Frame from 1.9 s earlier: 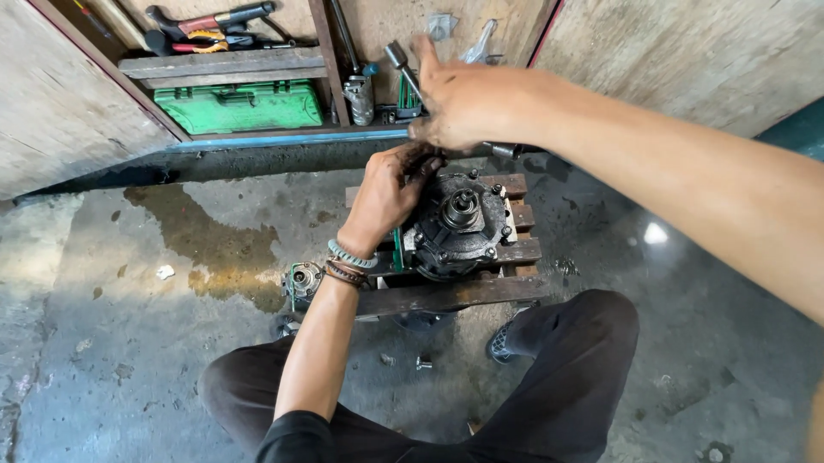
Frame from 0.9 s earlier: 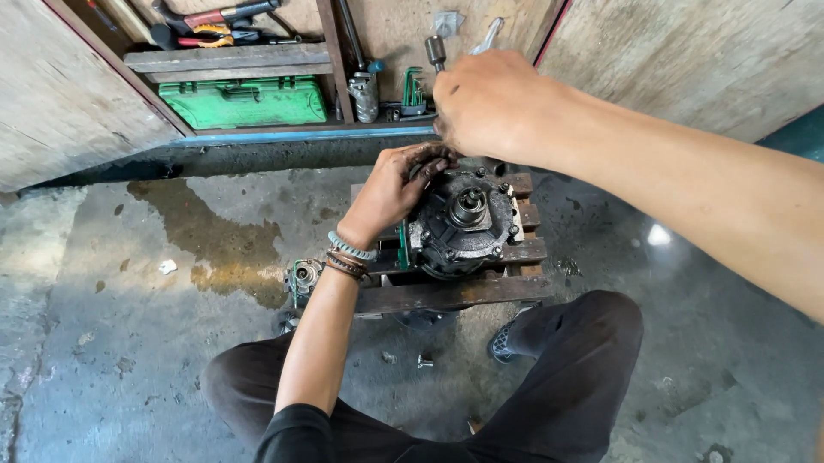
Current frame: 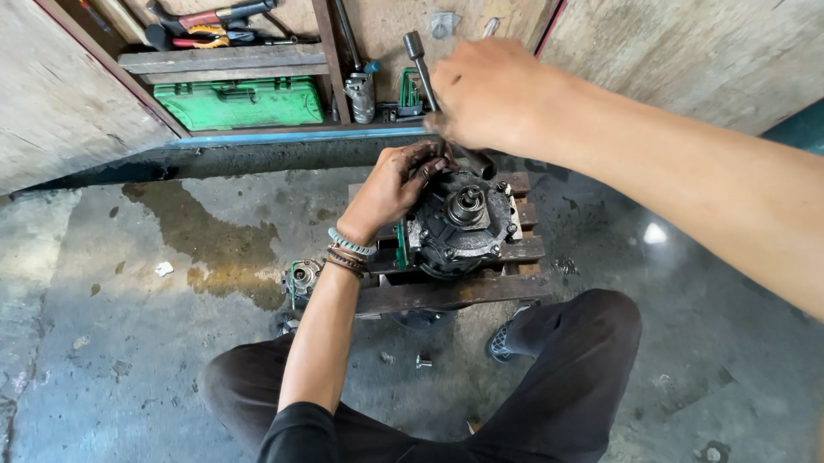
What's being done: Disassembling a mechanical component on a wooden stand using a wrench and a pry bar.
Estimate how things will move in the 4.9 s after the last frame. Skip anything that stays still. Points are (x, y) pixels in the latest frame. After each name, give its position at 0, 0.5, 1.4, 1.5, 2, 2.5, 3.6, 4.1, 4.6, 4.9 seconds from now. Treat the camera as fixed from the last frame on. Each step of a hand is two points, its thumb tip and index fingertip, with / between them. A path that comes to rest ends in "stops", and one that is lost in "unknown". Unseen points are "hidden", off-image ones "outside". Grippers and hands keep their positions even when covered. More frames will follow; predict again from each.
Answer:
T-shaped metal socket wrench: (438, 116) (436, 124) (443, 137) (436, 117) (442, 124) (443, 132) (440, 132) (448, 115) (435, 130) (438, 113)
left hand: (434, 169)/(445, 154) (429, 170)/(440, 138) (437, 168)/(452, 156) (435, 170)/(449, 158) (436, 166)/(451, 146) (438, 162)/(455, 166) (425, 168)/(437, 154) (437, 169)/(443, 154) (431, 168)/(435, 148) (429, 165)/(436, 150)
right hand: (431, 121)/(480, 113) (462, 100)/(486, 101) (443, 130)/(461, 108) (433, 126)/(463, 126) (464, 86)/(407, 96) (445, 121)/(466, 105) (472, 105)/(489, 110) (436, 139)/(462, 128) (447, 110)/(465, 116) (436, 134)/(451, 123)

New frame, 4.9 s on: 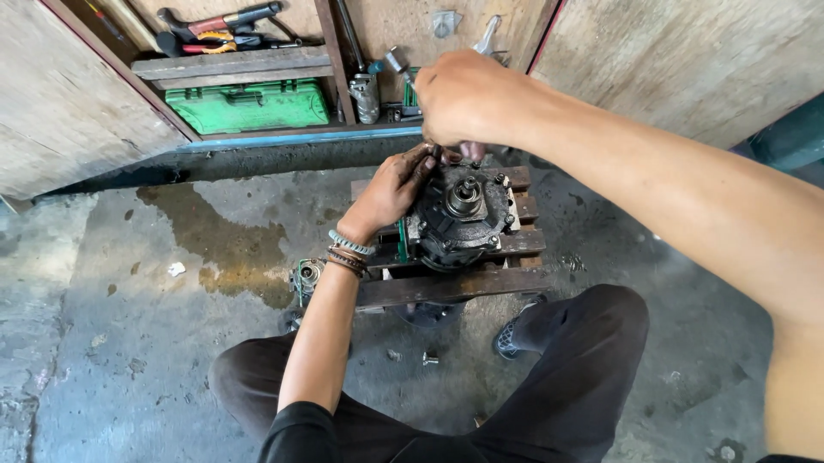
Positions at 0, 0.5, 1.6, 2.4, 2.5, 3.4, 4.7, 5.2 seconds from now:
T-shaped metal socket wrench: (438, 113) (438, 121) (442, 132) (438, 119) (441, 121) (437, 124) (437, 130) (443, 118)
right hand: (436, 134)/(451, 123) (466, 83)/(394, 64) (461, 101)/(462, 105) (477, 103)/(422, 68) (463, 99)/(442, 101) (471, 77)/(408, 47) (459, 111)/(461, 115) (441, 118)/(461, 126)

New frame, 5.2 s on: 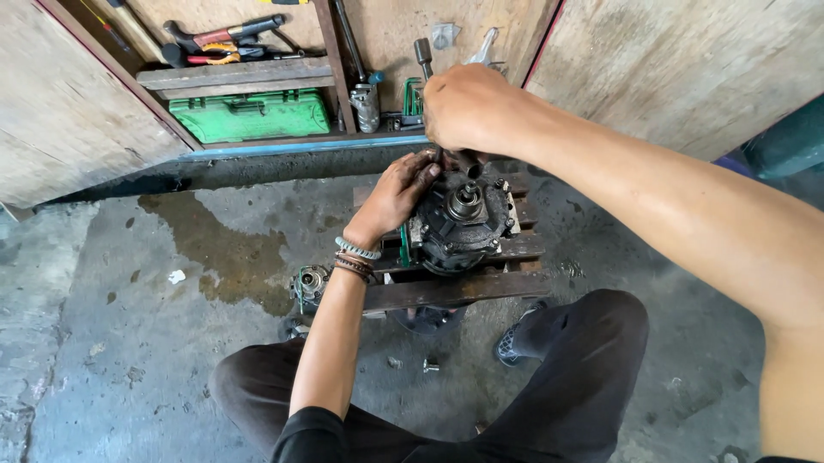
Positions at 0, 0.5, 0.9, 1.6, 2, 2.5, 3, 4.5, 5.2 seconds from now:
T-shaped metal socket wrench: (443, 121) (441, 138) (435, 118) (438, 135) (433, 128) (428, 113) (433, 119) stops
left hand: (435, 172)/(437, 157) (434, 171)/(436, 155) (434, 172)/(437, 153) (433, 168)/(442, 159) (434, 172)/(439, 147) (446, 173)/(436, 144) (457, 184)/(428, 160) (473, 214)/(430, 174) (474, 213)/(429, 173)
right hand: (441, 120)/(460, 128) (455, 106)/(458, 114) (429, 128)/(457, 129) (459, 103)/(456, 113) (450, 107)/(467, 109) (448, 106)/(464, 107) (443, 118)/(474, 132) (444, 123)/(451, 135) (432, 115)/(457, 133)

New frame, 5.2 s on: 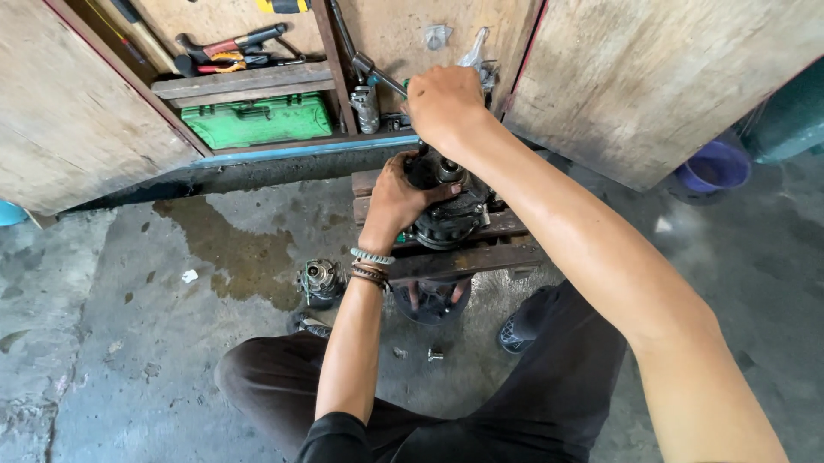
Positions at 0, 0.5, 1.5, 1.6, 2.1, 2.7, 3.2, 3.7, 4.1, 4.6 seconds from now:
T-shaped metal socket wrench: (417, 103) (457, 76) (452, 106) (453, 109) (443, 94) (448, 96) (451, 91) (450, 100) (453, 106) (452, 99)
left hand: (457, 193)/(415, 160) (454, 191)/(414, 152) (435, 141)/(440, 121) (441, 144)/(451, 125) (453, 143)/(459, 127) (454, 140)/(453, 124) (448, 147)/(453, 129) (449, 143)/(459, 134) (446, 150)/(450, 122) (442, 154)/(457, 131)
right hand: (413, 103)/(438, 118) (464, 92)/(477, 74) (469, 119)/(457, 96) (475, 118)/(454, 101) (463, 106)/(480, 112) (493, 80)/(451, 87) (457, 95)/(477, 102) (479, 71)/(452, 77) (464, 80)/(472, 86) (478, 96)/(441, 36)

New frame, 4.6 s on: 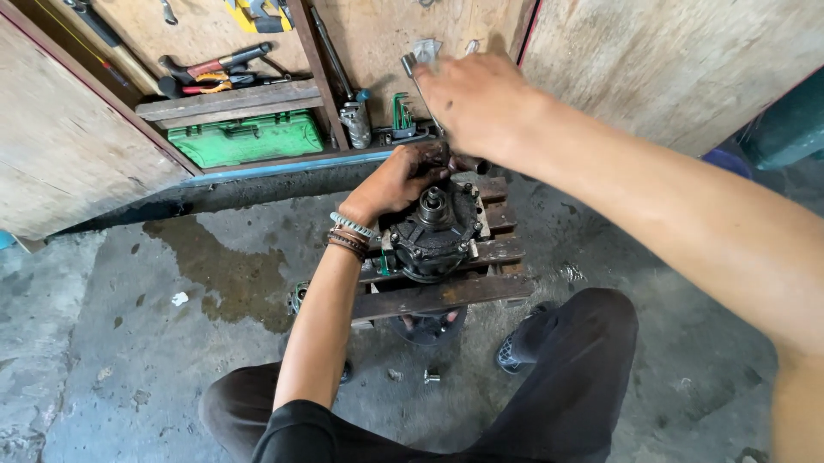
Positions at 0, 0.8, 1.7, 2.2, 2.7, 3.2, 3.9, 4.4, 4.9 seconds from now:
T-shaped metal socket wrench: (442, 129) (456, 122) (455, 123) (442, 134) (455, 122) (449, 133) (455, 133) (463, 120) (453, 130)
left hand: (433, 181)/(448, 158) (448, 173)/(451, 162) (440, 175)/(449, 154) (435, 176)/(448, 164) (428, 180)/(445, 154) (431, 177)/(441, 161) (426, 180)/(447, 151) (424, 179)/(452, 151) (447, 172)/(458, 162)
right hand: (468, 126)/(429, 66) (465, 131)/(465, 130) (448, 122)/(473, 122) (482, 95)/(495, 110) (459, 122)/(462, 116) (485, 93)/(493, 103) (485, 88)/(438, 94) (461, 124)/(479, 126) (491, 100)/(481, 104)

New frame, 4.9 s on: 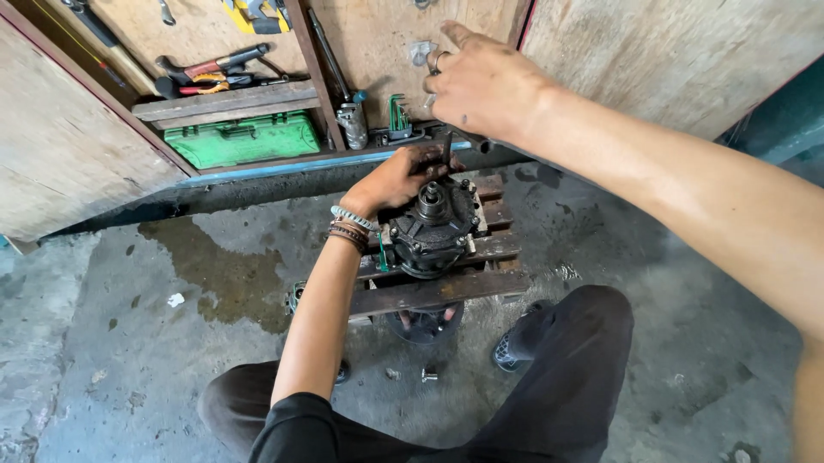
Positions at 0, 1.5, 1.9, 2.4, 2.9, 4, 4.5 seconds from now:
left hand: (444, 171)/(455, 162) (436, 173)/(451, 161) (439, 174)/(449, 157) (423, 176)/(439, 168) (441, 174)/(454, 157) (421, 180)/(436, 172) (421, 180)/(439, 146)
right hand: (487, 100)/(477, 104) (452, 118)/(473, 121) (484, 81)/(439, 76) (472, 87)/(503, 95) (455, 121)/(458, 115) (473, 100)/(444, 104) (475, 96)/(504, 107)

